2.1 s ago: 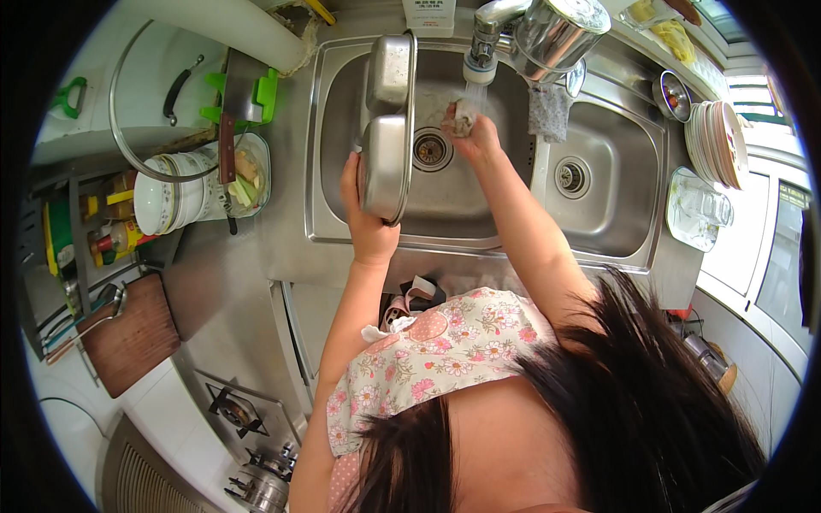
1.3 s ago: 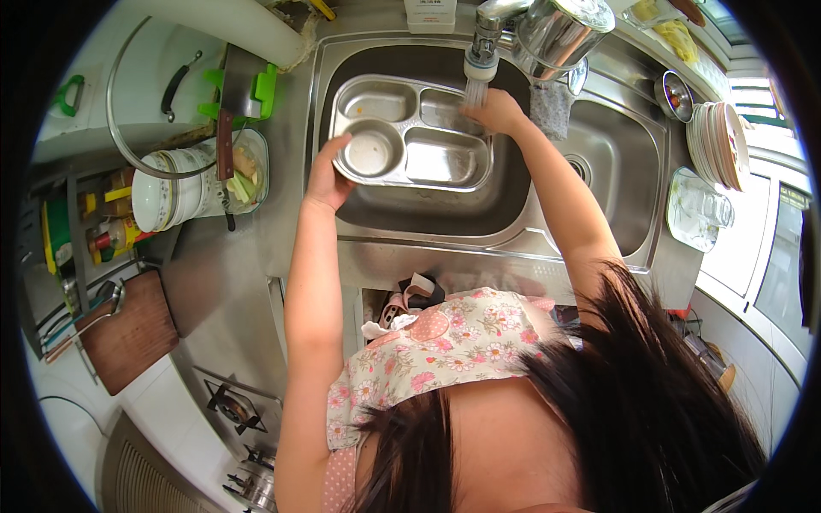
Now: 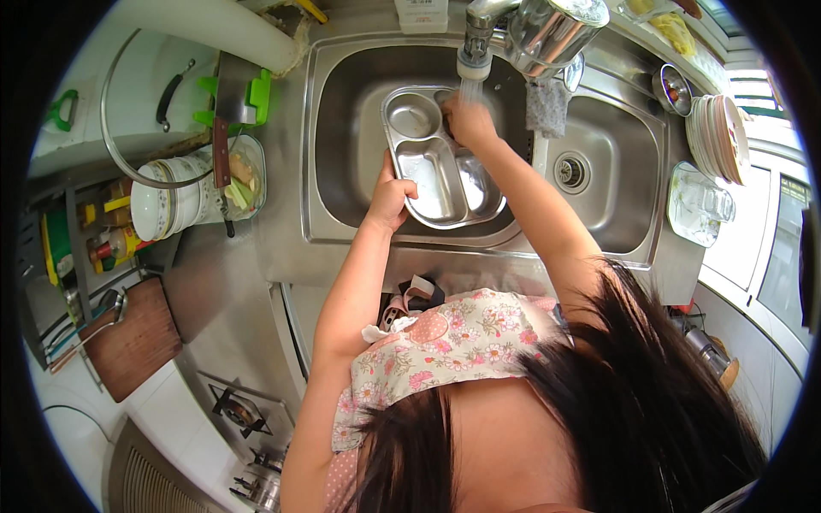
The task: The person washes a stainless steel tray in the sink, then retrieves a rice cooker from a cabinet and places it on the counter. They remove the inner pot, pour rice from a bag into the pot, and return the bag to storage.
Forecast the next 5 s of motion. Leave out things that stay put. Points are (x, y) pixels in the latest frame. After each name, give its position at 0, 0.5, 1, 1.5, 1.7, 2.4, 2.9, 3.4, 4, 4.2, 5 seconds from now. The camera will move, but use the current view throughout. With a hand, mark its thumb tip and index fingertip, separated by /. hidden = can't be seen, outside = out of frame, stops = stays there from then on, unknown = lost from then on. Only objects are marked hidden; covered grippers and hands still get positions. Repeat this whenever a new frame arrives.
stainless steel compartment tray: (444, 156) (436, 149) (440, 154) (430, 149) (431, 117) (402, 128) (443, 157) (442, 158) (462, 161) (468, 164) (466, 167)
small beige dishcloth: (448, 105) (448, 126) (454, 103) (454, 137) (461, 121) (462, 126) (460, 123) (451, 130) (452, 116) (442, 114) (440, 117)
left hand: (414, 193)/(413, 145) (407, 184)/(406, 135) (411, 187)/(411, 142) (400, 174)/(395, 130) (404, 166)/(416, 125) (381, 168)/(381, 126) (406, 183)/(410, 145) (405, 188)/(408, 150) (418, 185)/(427, 145) (427, 187)/(437, 147) (424, 187)/(435, 154)
right hand: (451, 114)/(446, 111) (442, 124)/(443, 124) (459, 104)/(456, 94) (456, 132)/(460, 134) (468, 107)/(459, 107) (466, 111)/(461, 108) (466, 120)/(463, 121) (447, 129)/(450, 134) (461, 109)/(467, 97) (448, 114)/(448, 107) (446, 113)/(446, 112)

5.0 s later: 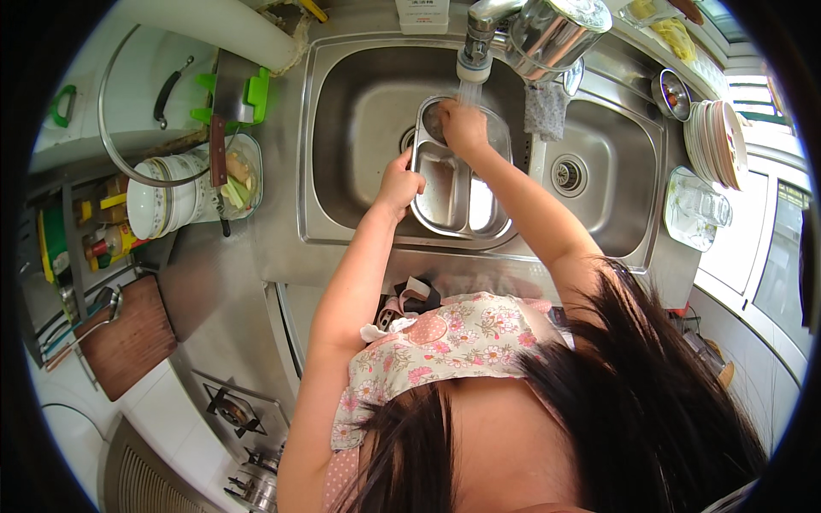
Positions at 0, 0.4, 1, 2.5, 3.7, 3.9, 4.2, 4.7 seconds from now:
stainless steel compartment tray: (463, 168) (450, 166) (457, 173) (394, 125) (432, 157) (437, 156) stops
small beige dishcloth: (437, 118) (427, 126) (422, 125) (457, 119) (441, 137) (454, 126) (456, 105) (456, 134)
left hand: (421, 188)/(432, 155) (408, 187)/(419, 151) (413, 188)/(426, 157) (370, 176)/(365, 134) (398, 191)/(396, 155) (402, 189)/(400, 149) (411, 186)/(414, 147) (402, 185)/(404, 145)
right hand: (444, 114)/(444, 113) (435, 141)/(436, 143) (425, 125)/(413, 113) (456, 109)/(449, 106) (441, 133)/(442, 134) (457, 124)/(457, 118) (457, 102)/(463, 100) (452, 128)/(459, 135)

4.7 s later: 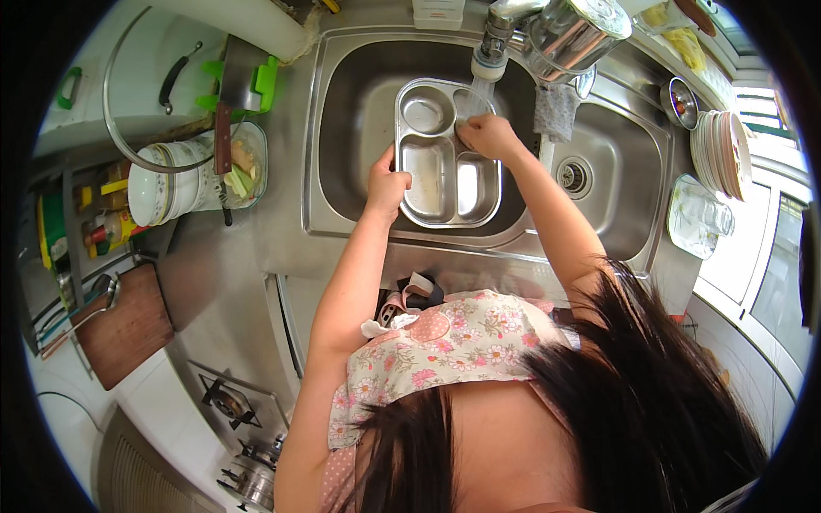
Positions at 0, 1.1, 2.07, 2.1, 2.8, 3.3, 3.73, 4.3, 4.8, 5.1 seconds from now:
stainless steel compartment tray: (448, 153) (450, 149) (421, 111) (418, 110) (410, 127) (440, 143) (444, 138) (435, 134) (430, 142) (425, 140)
small beige dishcloth: (463, 131) (435, 94) (462, 103) (464, 102) hidden hidden (465, 76) (469, 95) (469, 108) (452, 101)
left hand: (407, 180)/(410, 140) (412, 176)/(414, 136) (386, 164)/(397, 123) (383, 165)/(395, 126) (376, 165)/(365, 128) (455, 202)/(442, 173) (406, 127)/(423, 147) (386, 131)/(410, 153) (382, 140)/(404, 166) (389, 139)/(412, 151)
right hand: (459, 125)/(465, 132) (446, 109)/(450, 102) (468, 87)/(461, 81) (469, 87)/(463, 80) (454, 100)/(446, 112) (461, 117)/(471, 126) (461, 88)/(458, 79) (470, 88)/(472, 85) (467, 84)/(472, 95) (453, 92)/(455, 97)

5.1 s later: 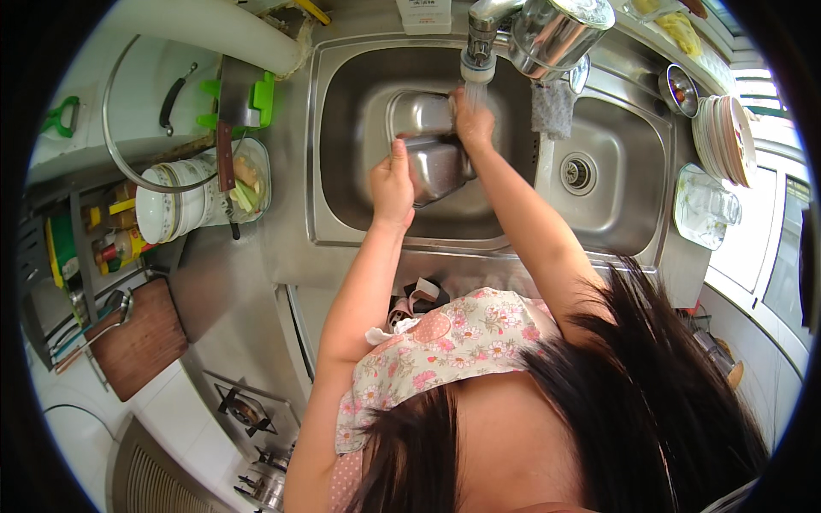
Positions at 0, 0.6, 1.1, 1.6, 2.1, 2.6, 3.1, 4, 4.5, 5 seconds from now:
stainless steel compartment tray: (428, 144) (459, 136) (450, 133) (418, 107) (402, 112) (391, 124) (425, 130) (353, 163) (348, 173) (340, 189)
small beige dishcloth: (457, 103) (478, 100) (448, 89) (432, 112) (457, 94) (465, 107) (479, 92) (476, 122) (585, 89) (511, 153)
left hand: (393, 143)/(416, 155) (435, 124)/(448, 156) (426, 108)/(452, 131) (391, 105)/(424, 106) (358, 123)/(388, 119) (327, 140)/(361, 123) (393, 147)/(401, 185) (312, 188)/(343, 208) (301, 196)/(334, 213) (288, 212)/(323, 213)
right hand: (457, 94)/(460, 98) (476, 78)/(474, 75) (443, 89)/(445, 81) (429, 117)/(441, 120) (464, 100)/(474, 102) (459, 89)/(455, 89) (475, 78)/(471, 76) (481, 106)/(474, 105) (602, 66)/(601, 85) (520, 118)/(521, 136)

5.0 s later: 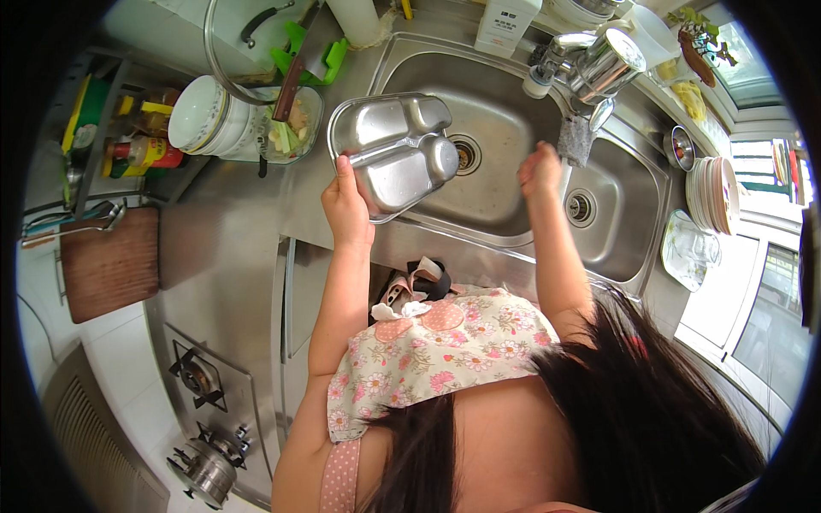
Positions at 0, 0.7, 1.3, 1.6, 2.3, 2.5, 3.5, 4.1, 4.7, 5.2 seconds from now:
stainless steel compartment tray: (393, 151) (387, 147) (385, 151) (385, 155) (381, 161) (385, 159) (380, 132) (372, 136) (366, 140) (387, 135)
small beige dishcloth: (530, 171) (495, 189) (492, 151) (489, 165) (381, 129) (382, 127) (409, 130) (422, 143) (429, 125) (469, 104)
left hand: (338, 157)/(368, 170) (327, 154)/(358, 161) (329, 160)/(357, 166) (331, 160)/(362, 168) (354, 171)/(382, 185) (365, 172)/(378, 202) (353, 157)/(393, 153) (309, 148)/(343, 121) (293, 160)/(324, 132) (322, 150)/(350, 129)
right hand: (543, 143)/(541, 157) (504, 158)/(504, 177) (491, 143)/(486, 149) (512, 126)/(501, 129) (371, 141)/(357, 122) (388, 112)/(376, 96) (379, 164)/(394, 146) (416, 169)/(416, 132) (436, 154)/(436, 122) (465, 123)/(465, 123)

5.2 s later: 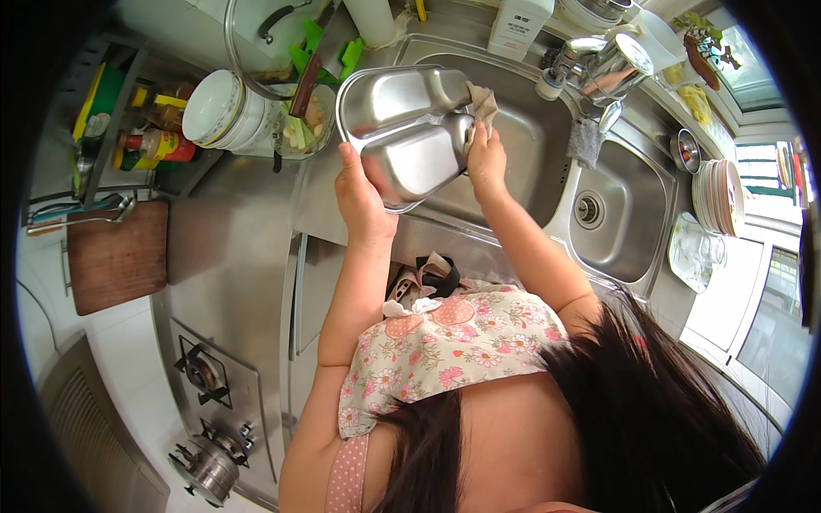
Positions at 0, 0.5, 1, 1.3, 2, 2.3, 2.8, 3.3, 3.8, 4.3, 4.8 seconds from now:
stainless steel compartment tray: (405, 132) (416, 143) (421, 146) (402, 138) (401, 122) (411, 120) (434, 139) (424, 148) (410, 137) (415, 133) (425, 131)
small beige dishcloth: (482, 105) (449, 83) (488, 94) (463, 95) (487, 150) (506, 134) (465, 162) (490, 177) (403, 152) (394, 180) (404, 177)
left hand: (341, 145)/(368, 126) (348, 150)/(378, 137) (352, 158)/(391, 155) (334, 142)/(374, 130) (315, 151)/(346, 120) (320, 160)/(358, 131) (343, 151)/(400, 149) (373, 166)/(405, 153) (376, 165)/(402, 146) (360, 149)/(416, 161) (369, 151)/(412, 143)
right hand: (479, 124)/(478, 124) (450, 114)/(451, 86) (489, 98)/(485, 103) (448, 127)/(456, 95) (491, 134)/(471, 127) (508, 117)/(488, 105) (466, 173)/(487, 167) (490, 138)/(499, 153) (412, 191)/(393, 162) (400, 200)/(391, 190) (420, 180)/(403, 157)

